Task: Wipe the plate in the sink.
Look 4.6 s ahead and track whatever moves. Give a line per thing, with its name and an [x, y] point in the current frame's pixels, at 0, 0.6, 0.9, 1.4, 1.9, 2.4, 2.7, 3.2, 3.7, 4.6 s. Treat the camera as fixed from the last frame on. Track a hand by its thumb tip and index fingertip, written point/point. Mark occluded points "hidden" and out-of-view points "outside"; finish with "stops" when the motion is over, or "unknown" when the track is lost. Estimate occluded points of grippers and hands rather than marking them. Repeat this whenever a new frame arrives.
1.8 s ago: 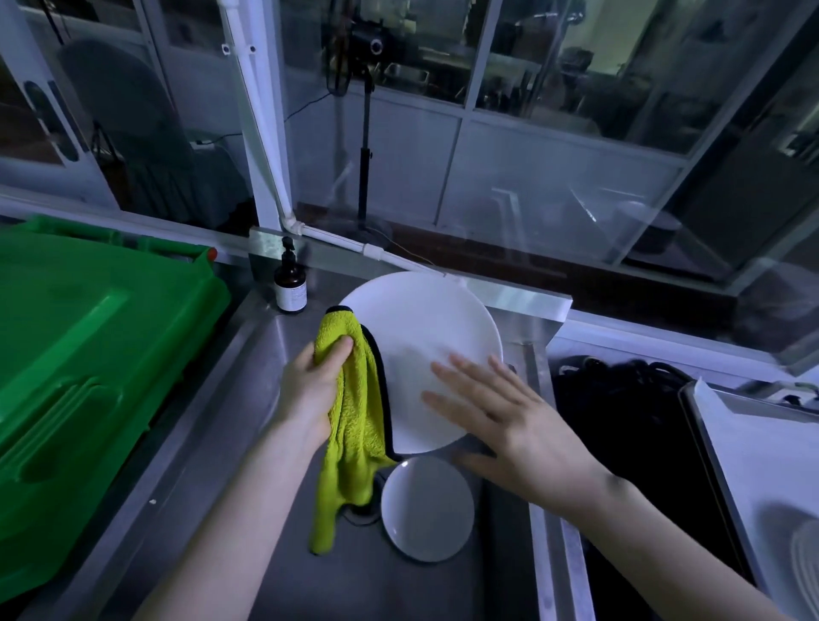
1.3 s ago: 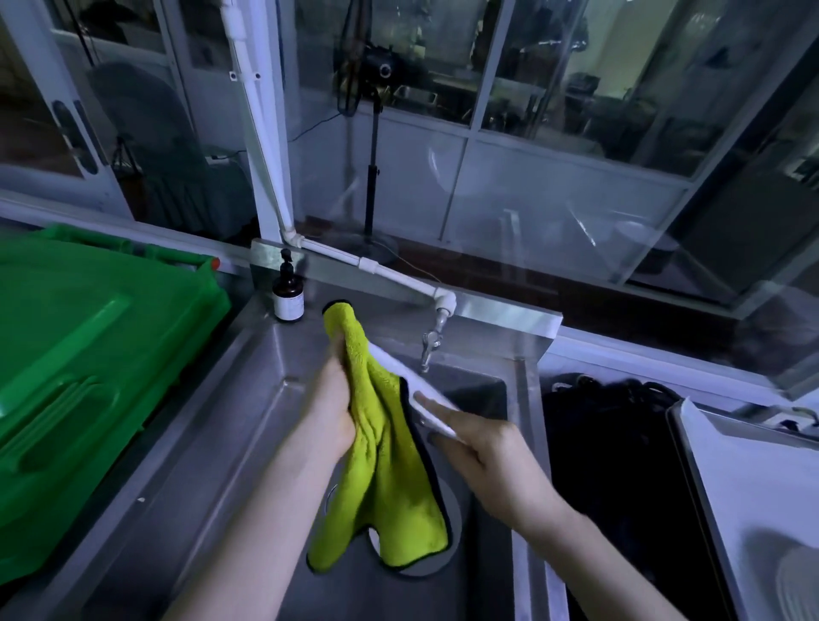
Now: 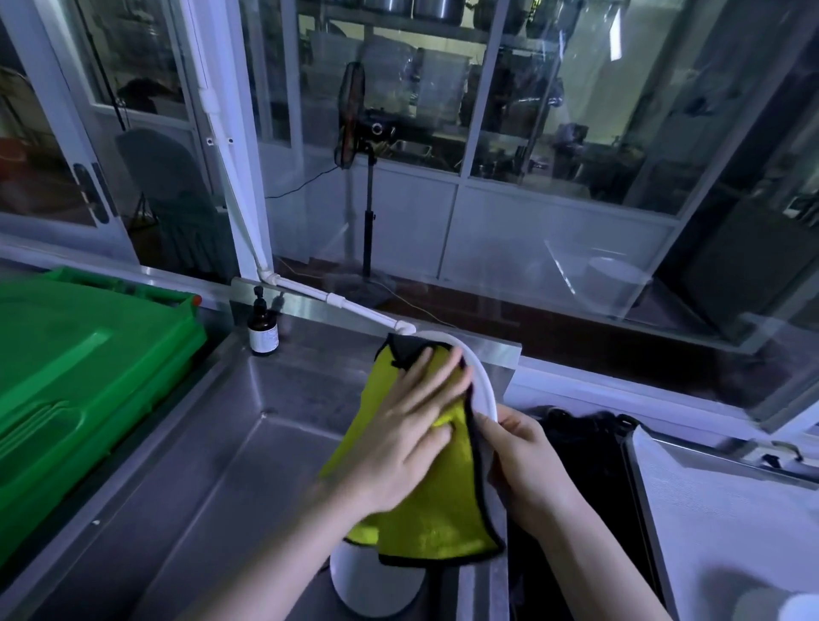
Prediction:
white round plate: [454, 416] [451, 416] [433, 415] [440, 361] [448, 374] [449, 393] [447, 389] [445, 391] [457, 394] [470, 426]
yellow and dark gray cloth: [420, 461] [409, 448] [384, 453] [396, 451] [406, 463] [405, 452] [412, 450] [405, 435] [381, 462] [417, 448]
left hand: [445, 413]/[462, 362] [434, 398]/[454, 347] [387, 376]/[394, 325] [443, 429]/[443, 375] [457, 435]/[469, 382] [409, 394]/[411, 349] [456, 411]/[470, 357] [459, 416]/[476, 361] [391, 387]/[396, 335] [462, 386]/[490, 340]
right hand: [461, 411]/[445, 420] [451, 416]/[438, 427] [471, 405]/[451, 406] [480, 364]/[453, 362] [483, 378]/[461, 374] [484, 390]/[463, 391] [480, 391]/[455, 384] [480, 395]/[454, 386] [505, 392]/[480, 386] [457, 430]/[453, 453]

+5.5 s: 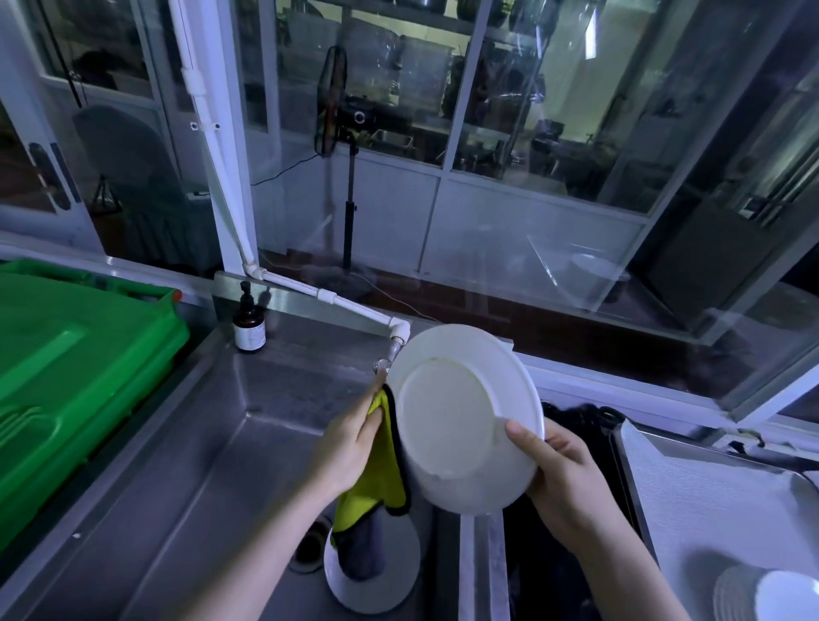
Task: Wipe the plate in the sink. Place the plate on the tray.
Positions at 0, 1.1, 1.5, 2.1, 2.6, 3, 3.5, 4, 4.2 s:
white round plate: [462, 417] [403, 433] [503, 459] [731, 609] outside outside outside outside hidden
yellow and dark gray cloth: [372, 480] [322, 506] [446, 551] outside outside outside [700, 613] [407, 507] [338, 505]
left hand: [379, 409]/[383, 367] [339, 430]/[343, 388] [465, 454]/[474, 413] [732, 592]/[729, 536] outside/[798, 598] outside/[776, 590] [693, 573]/[698, 507] [389, 466]/[383, 407] [305, 476]/[299, 428]
right hand: [510, 426]/[484, 421] [383, 506]/[378, 442] [601, 497]/[595, 476] outside outside outside outside/[692, 599] [434, 541]/[445, 554] [368, 516]/[369, 528]

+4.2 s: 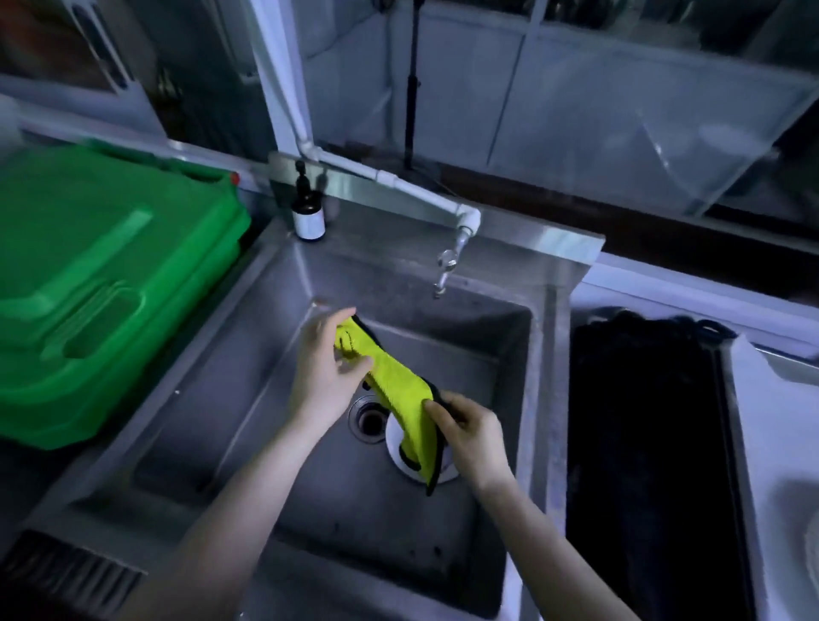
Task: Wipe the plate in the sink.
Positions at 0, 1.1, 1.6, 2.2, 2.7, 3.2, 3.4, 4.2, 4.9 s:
yellow and dark gray cloth: [399, 391] [354, 381] [369, 366] [366, 375] [380, 393] [393, 413] [391, 414] [366, 394] [394, 342]
white round plate: [417, 448] [417, 448] [417, 448] [417, 448] [417, 448] [429, 444] [428, 445] [429, 414] [429, 348]
left hand: [367, 361]/[359, 314] [310, 346]/[325, 335] [340, 365]/[322, 361] [362, 371]/[362, 369] [387, 389]/[383, 384] [406, 407]/[402, 400] [405, 409]/[400, 399] [358, 384]/[354, 389] [419, 361]/[401, 314]
right hand: [429, 405]/[430, 415] [389, 401]/[392, 379] [401, 370]/[413, 369] [386, 403]/[368, 378] [441, 412]/[452, 394] [455, 421]/[462, 408] [463, 422]/[463, 415] [461, 401]/[452, 388] [464, 369]/[459, 344]

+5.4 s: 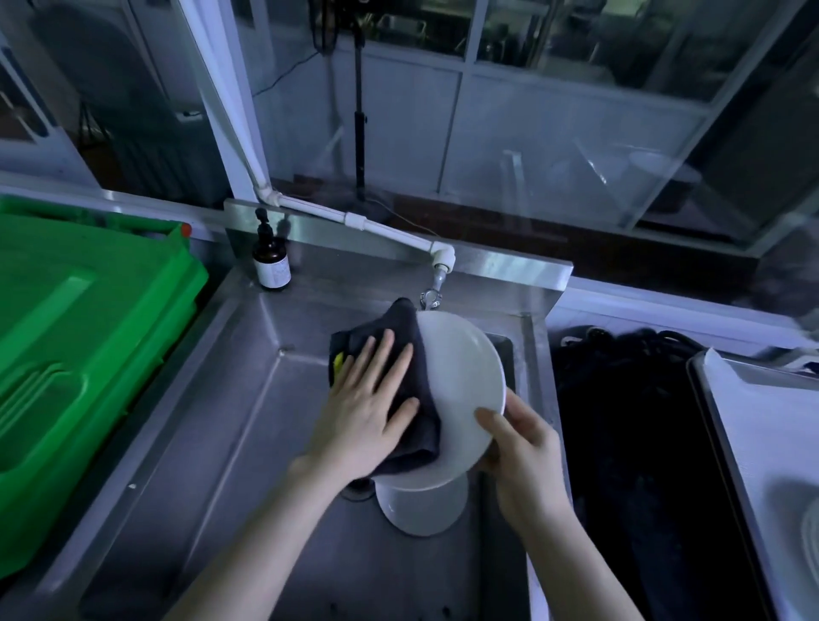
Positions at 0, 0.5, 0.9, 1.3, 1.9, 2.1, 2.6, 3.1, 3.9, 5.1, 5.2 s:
yellow and dark gray cloth: [388, 388] [396, 382] [387, 395] [365, 376] [367, 386] [372, 413] [373, 405] [378, 390] [354, 414] [358, 406] [354, 427]
white round plate: [429, 399] [395, 407] [415, 387] [424, 380] [402, 420] [418, 426] [435, 385] [431, 365] [411, 427] [414, 411] [418, 435]
left hand: [412, 404]/[406, 351] [419, 396]/[431, 342] [413, 431]/[423, 372] [384, 397]/[383, 339] [389, 362]/[369, 309] [393, 386]/[366, 356] [374, 356]/[353, 357] [372, 336]/[352, 322] [362, 365]/[351, 329] [357, 352]/[347, 314] [383, 383]/[380, 335]
right hand: [476, 416]/[466, 382] [454, 416]/[441, 386] [466, 407]/[452, 377] [482, 399]/[470, 367] [458, 393]/[440, 370] [460, 369]/[447, 378] [499, 326]/[497, 356] [504, 318]/[496, 339] [469, 352]/[473, 388] [478, 339]/[482, 375] [447, 351]/[462, 382]

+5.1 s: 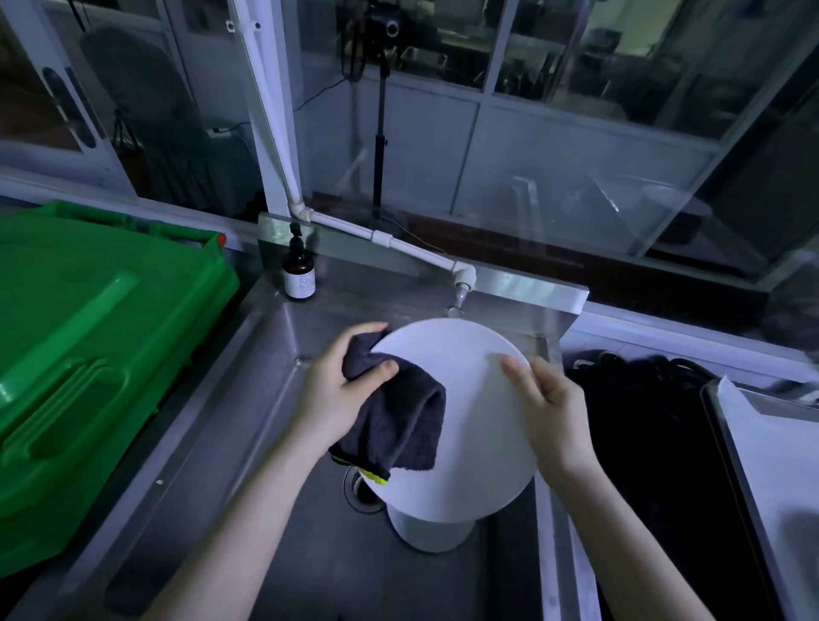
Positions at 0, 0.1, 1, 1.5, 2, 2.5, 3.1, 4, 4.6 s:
yellow and dark gray cloth: [393, 412] [389, 432] [391, 421] [381, 422] [386, 420] [391, 459] [376, 433] [381, 436] [373, 436]
white round plate: [445, 420] [449, 443] [452, 431] [440, 410] [437, 401] [436, 477] [425, 439] [431, 459] [425, 457]
left hand: [393, 362]/[387, 325] [417, 392]/[416, 346] [419, 389]/[431, 332] [392, 376]/[386, 337] [376, 370]/[366, 342] [417, 427]/[418, 385] [380, 382]/[375, 351] [408, 398]/[417, 359] [400, 394]/[406, 355]
right hand: [507, 355]/[509, 390] [479, 365]/[491, 395] [448, 359]/[457, 378] [472, 359]/[479, 369] [497, 369]/[486, 382] [421, 408]/[418, 398] [466, 397]/[468, 390] [439, 389]/[462, 415] [430, 391]/[430, 396]

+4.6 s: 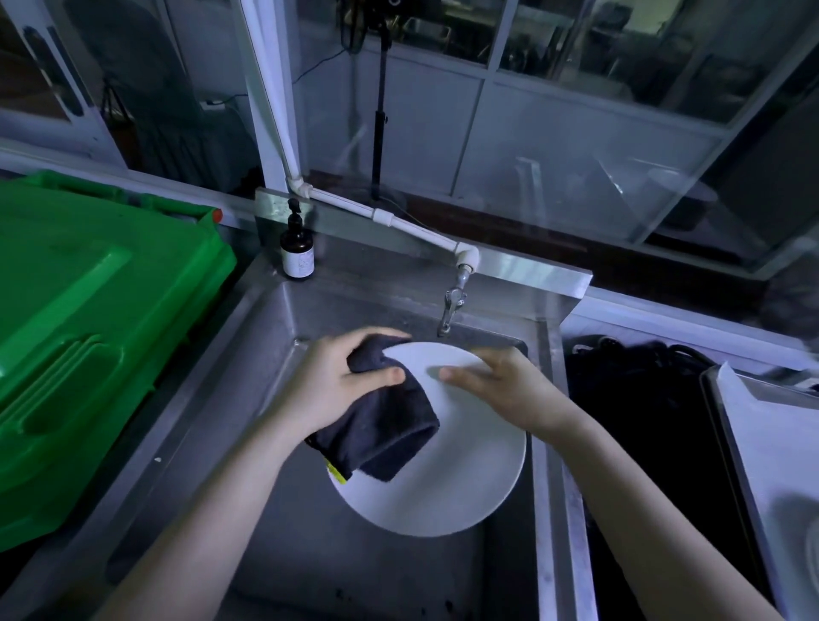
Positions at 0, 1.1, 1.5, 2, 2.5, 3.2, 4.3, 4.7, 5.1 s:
yellow and dark gray cloth: [376, 416] [340, 360] [352, 316] [402, 308] [410, 309] [400, 331] [427, 351] [423, 327] [421, 333]
white round plate: [429, 438] [413, 368] [417, 372] [436, 369] [437, 377] [473, 371] [489, 327] [465, 350] [455, 361]
left hand: [403, 374]/[410, 335] [318, 322]/[329, 322] [361, 305]/[348, 287] [412, 332]/[409, 279] [392, 336]/[423, 276] [367, 359]/[405, 292] [391, 400]/[442, 330] [391, 362]/[454, 300] [392, 370]/[455, 310]
right hand: [434, 371]/[434, 377] [459, 411]/[427, 393] [440, 391]/[433, 401] [457, 383]/[464, 406] [459, 387]/[459, 408] [528, 382]/[506, 373] [525, 336]/[515, 325] [497, 356]/[482, 355] [488, 367]/[473, 363]

